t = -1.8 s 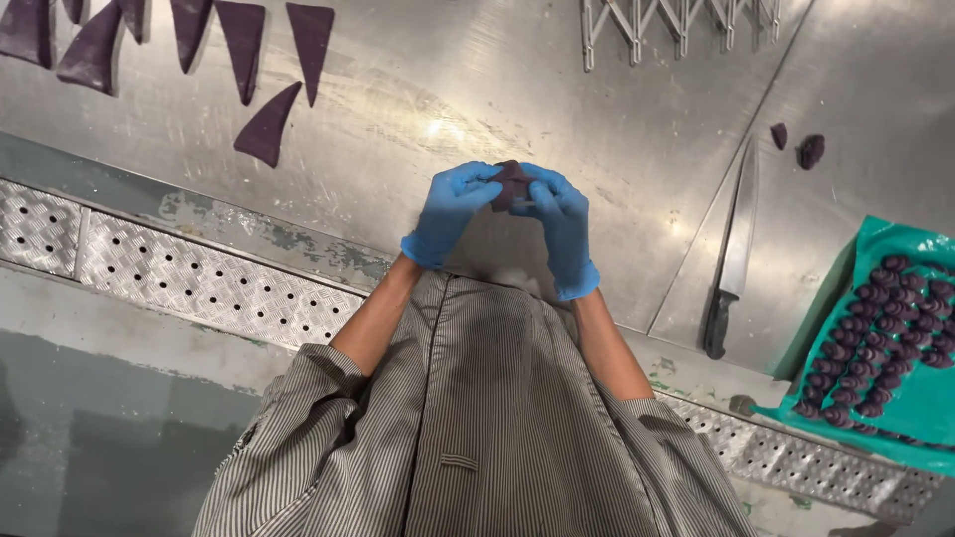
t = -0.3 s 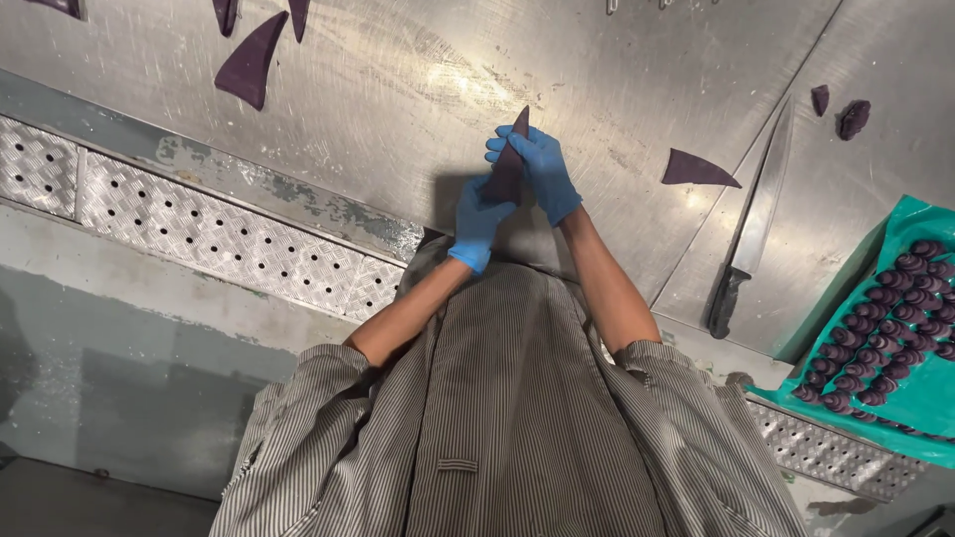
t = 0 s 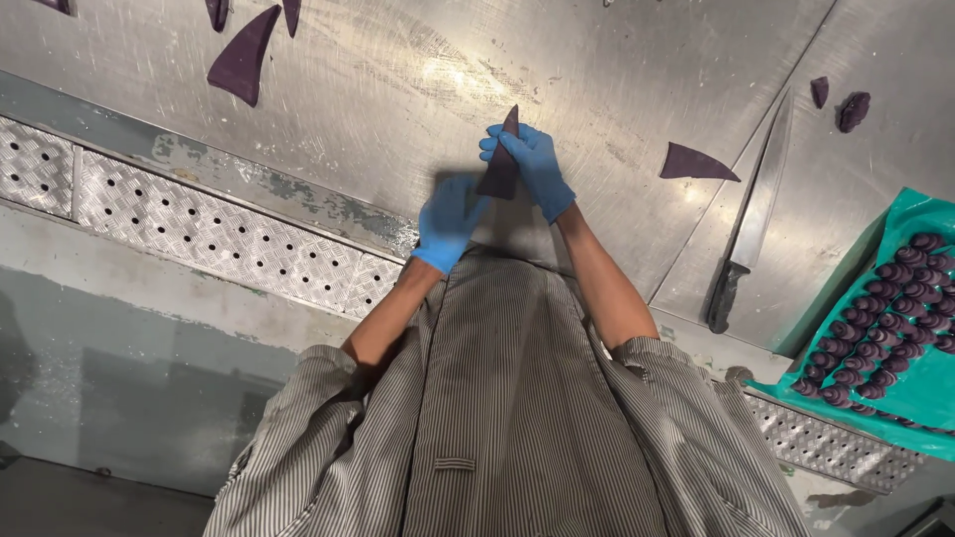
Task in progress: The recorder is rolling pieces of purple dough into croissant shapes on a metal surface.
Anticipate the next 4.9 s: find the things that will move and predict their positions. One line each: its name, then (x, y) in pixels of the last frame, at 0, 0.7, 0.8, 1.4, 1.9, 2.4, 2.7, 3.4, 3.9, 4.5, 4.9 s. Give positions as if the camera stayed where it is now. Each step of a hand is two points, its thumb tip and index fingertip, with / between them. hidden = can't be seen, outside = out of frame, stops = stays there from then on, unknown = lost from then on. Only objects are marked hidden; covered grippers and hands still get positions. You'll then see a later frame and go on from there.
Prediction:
purple dough triangle / croissant: (503, 161) (500, 138) (500, 126) (506, 77) (491, 106) (481, 105) (480, 105) (476, 101) stops
left hand: (487, 206)/(474, 190) (516, 235)/(507, 180) (517, 232)/(509, 180) (526, 235)/(516, 183) (478, 206)/(474, 163) (456, 167)/(457, 152) (453, 159)/(450, 159) (466, 141)/(460, 126) (472, 163)/(469, 149) (474, 148)/(469, 124) (473, 156)/(468, 146)
right hand: (504, 135)/(491, 129) (499, 103)/(488, 104) (501, 70)/(489, 74) outside (513, 122)/(517, 97) (501, 169)/(500, 153) (498, 165)/(493, 155) (493, 148)/(496, 146) (490, 166)/(494, 152) (483, 149)/(491, 135) (486, 155)/(485, 142)

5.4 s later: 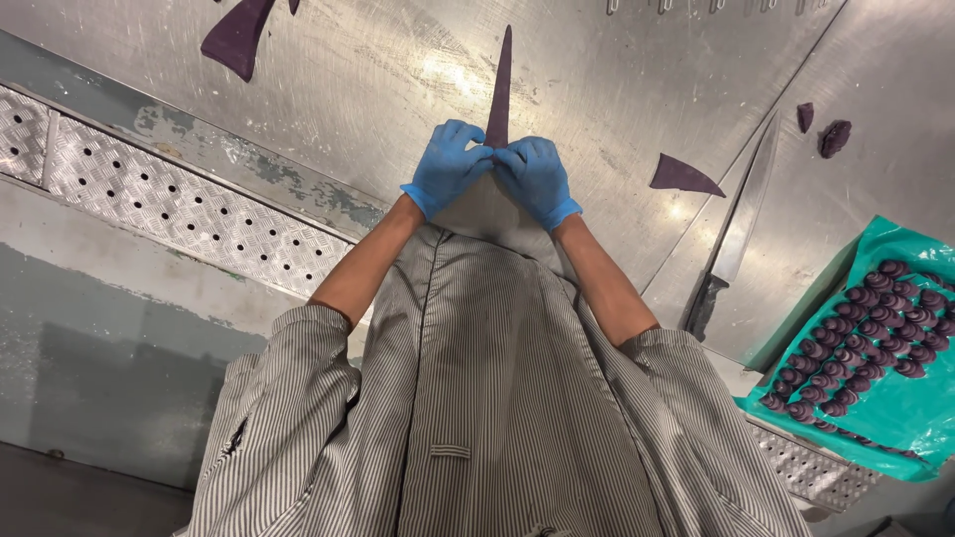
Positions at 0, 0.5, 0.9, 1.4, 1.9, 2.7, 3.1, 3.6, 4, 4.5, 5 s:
purple dough triangle / croissant: (498, 113) (498, 120) (498, 124) (495, 131) (573, 172) (638, 263) (643, 286) (641, 298) (649, 305) stops
left hand: (491, 166)/(488, 153) (491, 164)/(491, 146) (492, 164)/(494, 142) (502, 143)/(506, 117) (565, 191)/(584, 170) (616, 271)/(631, 233) (621, 286)/(638, 254) (619, 296)/(633, 264) (629, 306)/(646, 263) (633, 306)/(651, 272) (633, 310)/(651, 274)
right hand: (495, 169)/(498, 151) (498, 164)/(500, 145) (499, 162)/(499, 143) (501, 148)/(523, 111) (573, 180)/(581, 115) (634, 279)/(662, 212) (648, 290)/(676, 231) (647, 304)/(680, 248) (655, 312)/(688, 257) (664, 312)/(699, 260) (665, 314)/(700, 265)

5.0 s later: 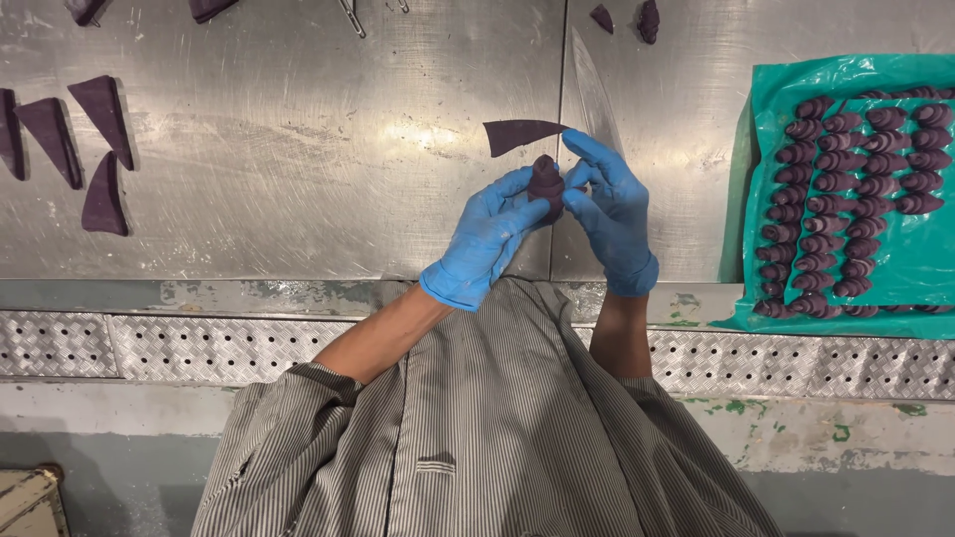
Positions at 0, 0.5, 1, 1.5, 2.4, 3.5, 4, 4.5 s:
purple dough triangle / croissant: (546, 189) (590, 191) (684, 217) (883, 296) (927, 228) hidden hidden hidden
purple dough triangle / croissant: (515, 134) (515, 134) (515, 134) (515, 134) (504, 148) (454, 186) stops
left hand: (539, 207)/(549, 171) (572, 202)/(584, 161) (659, 204)/(655, 157) (513, 149)/(506, 90) (491, 158)/(486, 124) (445, 221)/(427, 208) (487, 258)/(466, 206) (491, 263)/(468, 212)
right hand: (569, 195)/(575, 136) (607, 197)/(617, 147) (689, 225)/(680, 193) (893, 293)/(866, 300) (745, 224)/(726, 225) (451, 166)/(439, 164) stops

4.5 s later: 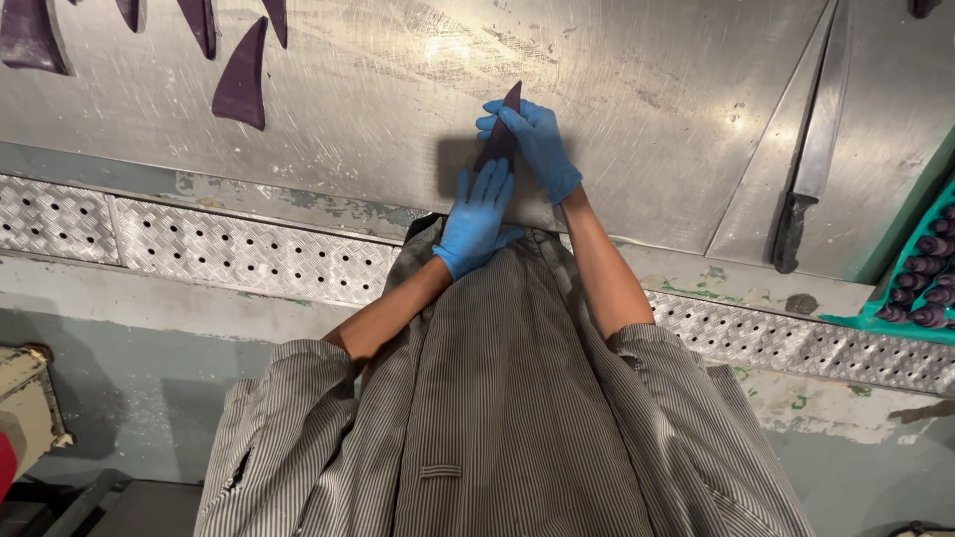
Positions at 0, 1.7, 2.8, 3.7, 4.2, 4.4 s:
purple dough triangle / croissant: (501, 137) (502, 74) (490, 71) (485, 66) (492, 65) (492, 62)
left hand: (521, 235)/(509, 174) (509, 197)/(496, 140) (461, 126)/(459, 120) (463, 130)/(468, 114) (482, 130)/(475, 120) (483, 125)/(472, 117)

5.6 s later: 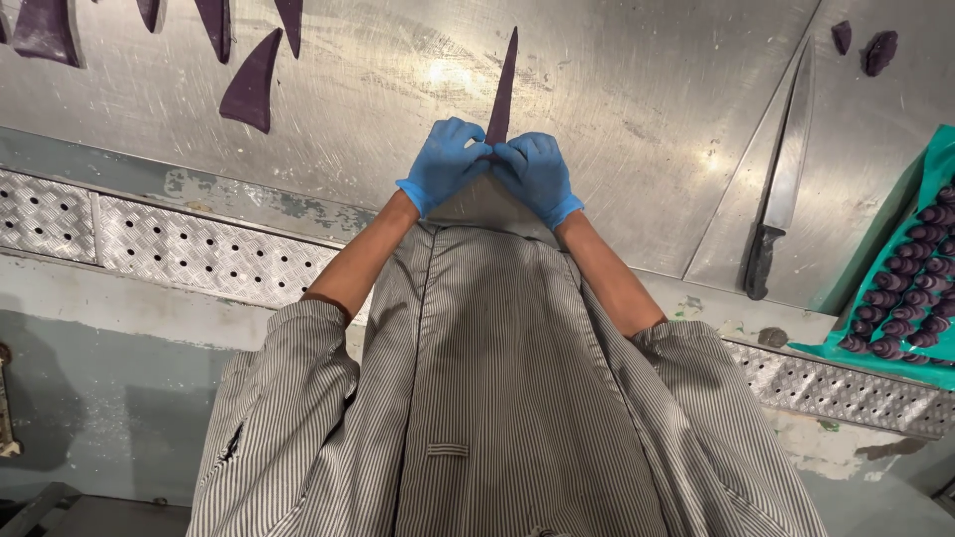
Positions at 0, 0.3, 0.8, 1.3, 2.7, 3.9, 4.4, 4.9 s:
purple dough triangle / croissant: (501, 107) (500, 109) (493, 115) (495, 112) (601, 268) (642, 305) stops
left hand: (487, 165)/(487, 151) (487, 162)/(487, 147) (485, 159)/(484, 141) (491, 153)/(504, 118) (567, 244)/(583, 208) (599, 278)/(621, 241) (604, 281)/(626, 244) (603, 277)/(619, 237)
right hand: (495, 165)/(498, 149) (495, 163)/(497, 147) (492, 156)/(495, 140) (492, 149)/(500, 132) (601, 250)/(616, 178) (639, 270)/(664, 201) (638, 271)/(670, 208) (638, 266)/(673, 211)

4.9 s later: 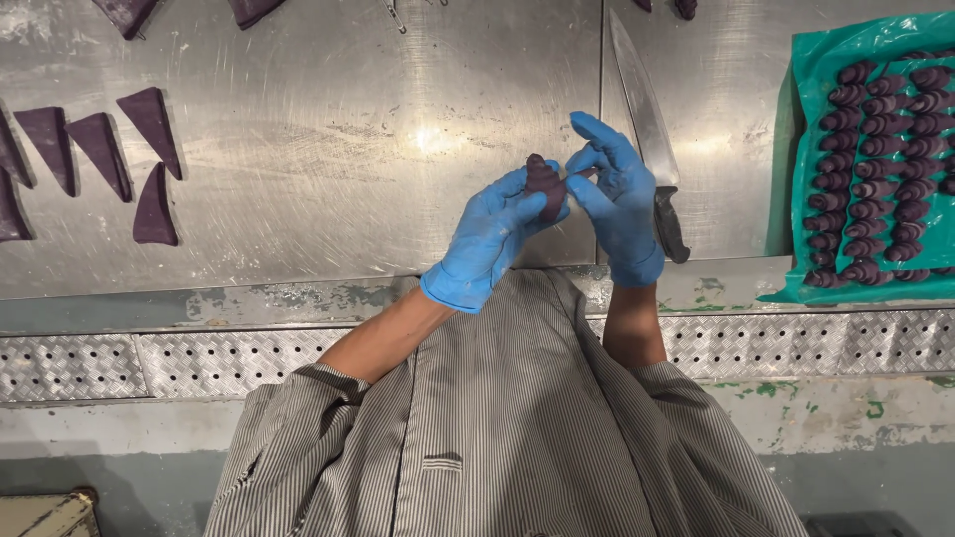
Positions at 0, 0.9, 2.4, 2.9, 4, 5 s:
purple dough triangle / croissant: (545, 188) (587, 176) (919, 267) (951, 384) hidden hidden
purple dough triangle: (254, 10) (254, 10) (254, 10) (254, 10) (397, 22) (423, 140)
purple dough triangle: (254, 9) (254, 9) (254, 9) (254, 9) (406, 22) (564, 124)
left hand: (537, 199)/(549, 166) (562, 185)/(579, 148) (521, 147)/(531, 148) (377, 91)/(376, 83) (430, 29)/outside (405, 140)/(408, 114)
right hand: (571, 183)/(577, 121) (606, 181)/(618, 123) (905, 246)/(890, 272) (751, 255)/(744, 263) (495, 158)/(494, 149) (600, 126)/(594, 126)

